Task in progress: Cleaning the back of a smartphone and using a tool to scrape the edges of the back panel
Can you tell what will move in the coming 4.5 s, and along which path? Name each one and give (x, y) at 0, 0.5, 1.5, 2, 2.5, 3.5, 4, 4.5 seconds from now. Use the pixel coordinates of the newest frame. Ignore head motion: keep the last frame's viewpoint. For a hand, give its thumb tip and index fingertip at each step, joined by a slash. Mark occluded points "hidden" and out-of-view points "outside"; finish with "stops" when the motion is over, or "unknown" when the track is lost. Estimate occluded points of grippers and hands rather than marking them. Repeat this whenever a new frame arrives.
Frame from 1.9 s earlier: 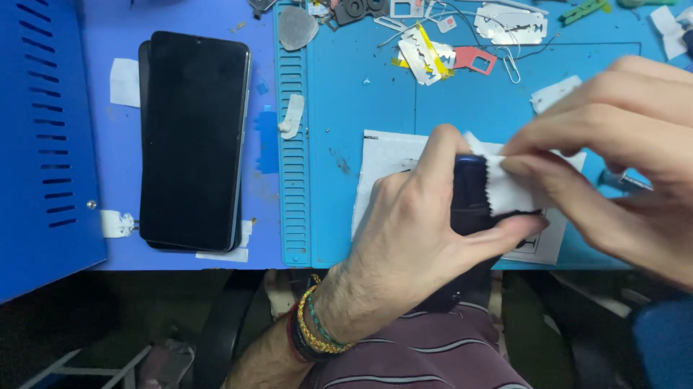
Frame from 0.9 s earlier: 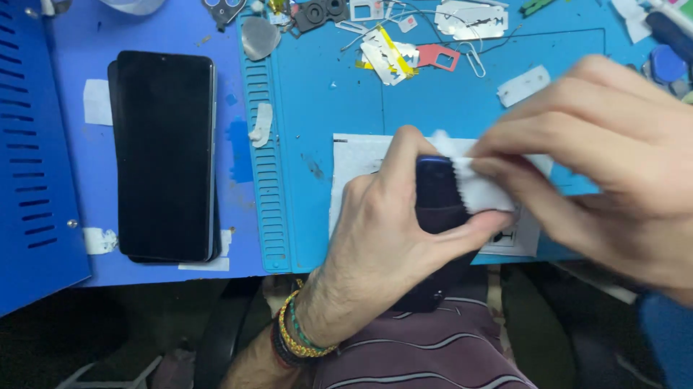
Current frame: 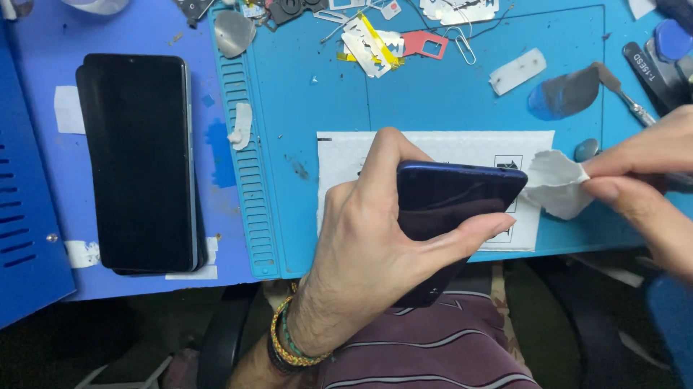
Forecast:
dark blue smartphone: (446, 225) (430, 229) (411, 228) (392, 215) (414, 239) (397, 222) stops
white cleaning cloth: (557, 183) (538, 144) stops
thin dark scraping tool: hidden outside (601, 223) (582, 205) (574, 195) (561, 209) (519, 218) (546, 210)
left hand: (508, 225)/(422, 175) (483, 204)/(400, 140) (461, 248)/(432, 176) (405, 255)/(436, 194) (457, 303)/(436, 202) (416, 225)/(434, 188) (418, 219)/(430, 188) (415, 229)/(434, 190)
right hand: (579, 184)/(567, 191) outside (586, 228)/(565, 184) (562, 203)/(546, 196) (548, 203)/(534, 195) (545, 219)/(528, 199) (511, 209)/(499, 189) (525, 207)/(515, 187)

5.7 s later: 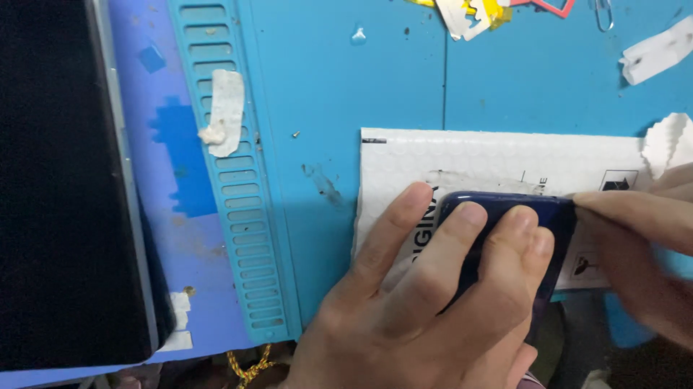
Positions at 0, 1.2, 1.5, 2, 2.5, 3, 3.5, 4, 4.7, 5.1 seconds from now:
dark blue smartphone: (493, 281) (483, 279) (490, 284) (489, 284) (491, 282) (486, 281) (495, 283) (492, 284) (502, 287) (510, 294)
thin dark scraping tool: (639, 238) (587, 241) (610, 236) (607, 233) (620, 233) (619, 235) (647, 234) (679, 224) (682, 221) (685, 219)
left hand: (526, 323)/(548, 234) (528, 341)/(554, 235) (524, 337)/(552, 239) (524, 337)/(551, 240) (524, 339)/(550, 242) (524, 346)/(544, 240) (527, 337)/(551, 242) (521, 345)/(551, 240) (552, 297)/(566, 258) (559, 280)/(586, 275)
right hand: (591, 219)/(578, 192) (567, 220)/(548, 201) (582, 224)/(559, 189) (575, 220)/(558, 182) (584, 224)/(567, 189) (575, 207)/(561, 186) (612, 229)/(568, 211) (650, 220)/(613, 183) (667, 211)/(614, 172) (654, 210)/(606, 182)

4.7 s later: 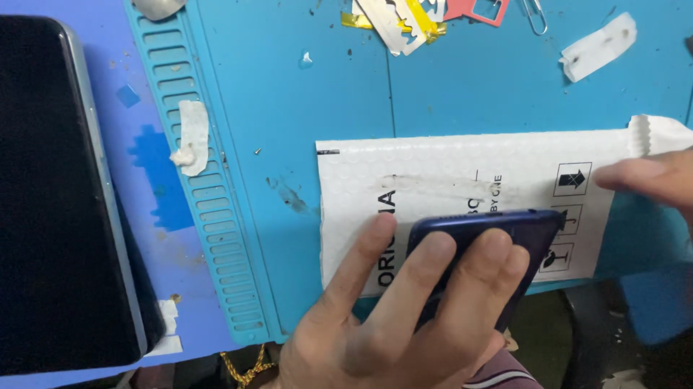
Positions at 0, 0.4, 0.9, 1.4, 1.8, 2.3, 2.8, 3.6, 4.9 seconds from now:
dark blue smartphone: (468, 283) (478, 290) (455, 295) (437, 284) (433, 287) (435, 289) (431, 292) (427, 292) (430, 303)
thin dark scraping tool: (660, 212) (661, 210) (611, 229) (618, 218) (560, 231) (604, 216) (556, 229) (530, 231) (523, 234)
left hand: (520, 291)/(517, 251) (530, 274)/(532, 267) (484, 319)/(501, 245) (480, 276)/(488, 236) (471, 281)/(483, 232) (471, 262)/(478, 244) (454, 301)/(475, 242) (449, 294)/(469, 237) (444, 305)/(457, 301)
right hand: (645, 203)/(594, 168) (631, 202)/(584, 178) (588, 218)/(555, 184) (580, 215)/(570, 183) (546, 220)/(524, 187) (574, 213)/(555, 184) (548, 230)/(507, 182) (528, 210)/(490, 189) (505, 216)/(469, 189)

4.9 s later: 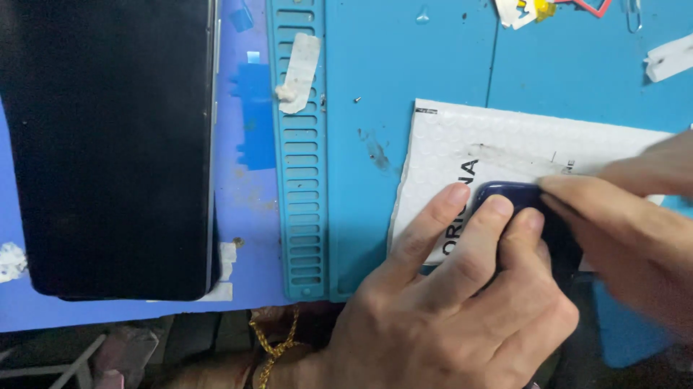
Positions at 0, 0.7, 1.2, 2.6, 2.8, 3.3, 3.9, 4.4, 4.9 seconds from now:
dark blue smartphone: (522, 270) (517, 278) (516, 271) (528, 272) (530, 268) (537, 274) stops
thin dark scraping tool: (587, 224) (575, 221) (551, 223) (605, 230) (617, 225) (639, 231) (625, 232) (619, 233) (608, 229)
left hand: (551, 268)/(544, 272) (542, 282)/(540, 288) (551, 284)/(541, 269) (567, 283)/(557, 256) (562, 274)/(554, 258) (568, 279)/(559, 267) (569, 275)/(563, 269) (569, 275)/(562, 268) (568, 285)/(564, 271)
right hand: (566, 207)/(538, 176) (564, 207)/(544, 176) (555, 208)/(528, 184) (583, 217)/(567, 179) (587, 217)/(571, 190) (601, 214)/(579, 186) (607, 219)/(583, 183) (619, 223)/(596, 194) (587, 211)/(563, 179)

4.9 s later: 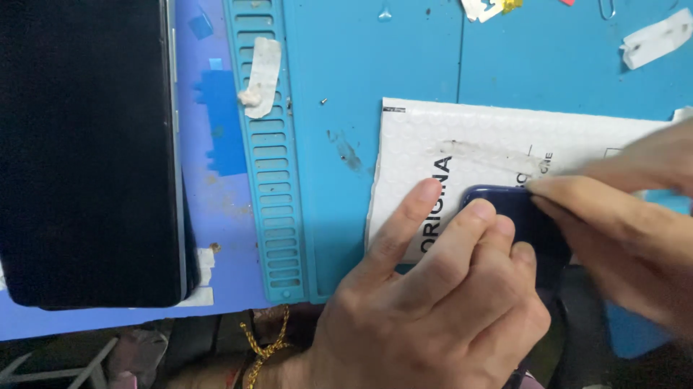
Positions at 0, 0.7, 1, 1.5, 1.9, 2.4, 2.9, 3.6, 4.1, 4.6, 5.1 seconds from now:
dark blue smartphone: (506, 272) (496, 277) (493, 281) stops
thin dark scraping tool: (585, 224) (578, 218) (563, 218) (559, 219) (546, 221) (544, 222) (529, 219) (569, 221) (561, 221) stops
left hand: (530, 282)/(532, 268) (525, 269)/(521, 283) (514, 286)/(517, 294) (511, 285)/(516, 293) (515, 285)/(519, 295) (513, 297)/(518, 310) (512, 300)/(520, 310) (516, 295)/(517, 314) (518, 303)/(520, 312) (517, 302)/(516, 317) (513, 291)/(517, 311)
right hand: (565, 206)/(539, 175) (544, 209)/(522, 178) (537, 201)/(515, 170) (528, 211)/(510, 173) (499, 195)/(485, 178) (521, 209)/(501, 181) (513, 205)/(496, 175) (539, 207)/(519, 178) (518, 210)/(500, 179) (529, 212)/(497, 176) (526, 209)/(500, 169)

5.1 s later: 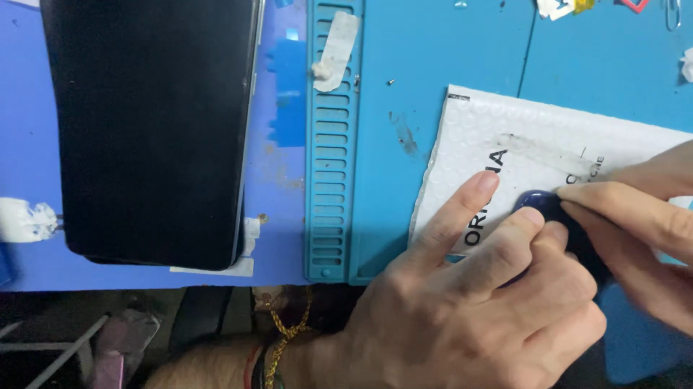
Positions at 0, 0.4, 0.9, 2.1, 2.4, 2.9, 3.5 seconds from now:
thin dark scraping tool: (606, 224) (576, 220) (571, 219) (579, 224) (594, 221) (600, 223) (598, 225)
left hand: (574, 280)/(565, 305) (575, 292)/(571, 307) (575, 292)/(572, 305) (574, 294)/(566, 309) (579, 299)/(562, 314) (571, 287)/(564, 307) (578, 298)/(570, 312)
right hand: (568, 211)/(547, 170) (547, 212)/(539, 177) (545, 211)/(531, 179) (567, 229)/(561, 182) (566, 222)/(551, 175) (564, 228)/(548, 178) (556, 218)/(552, 180)

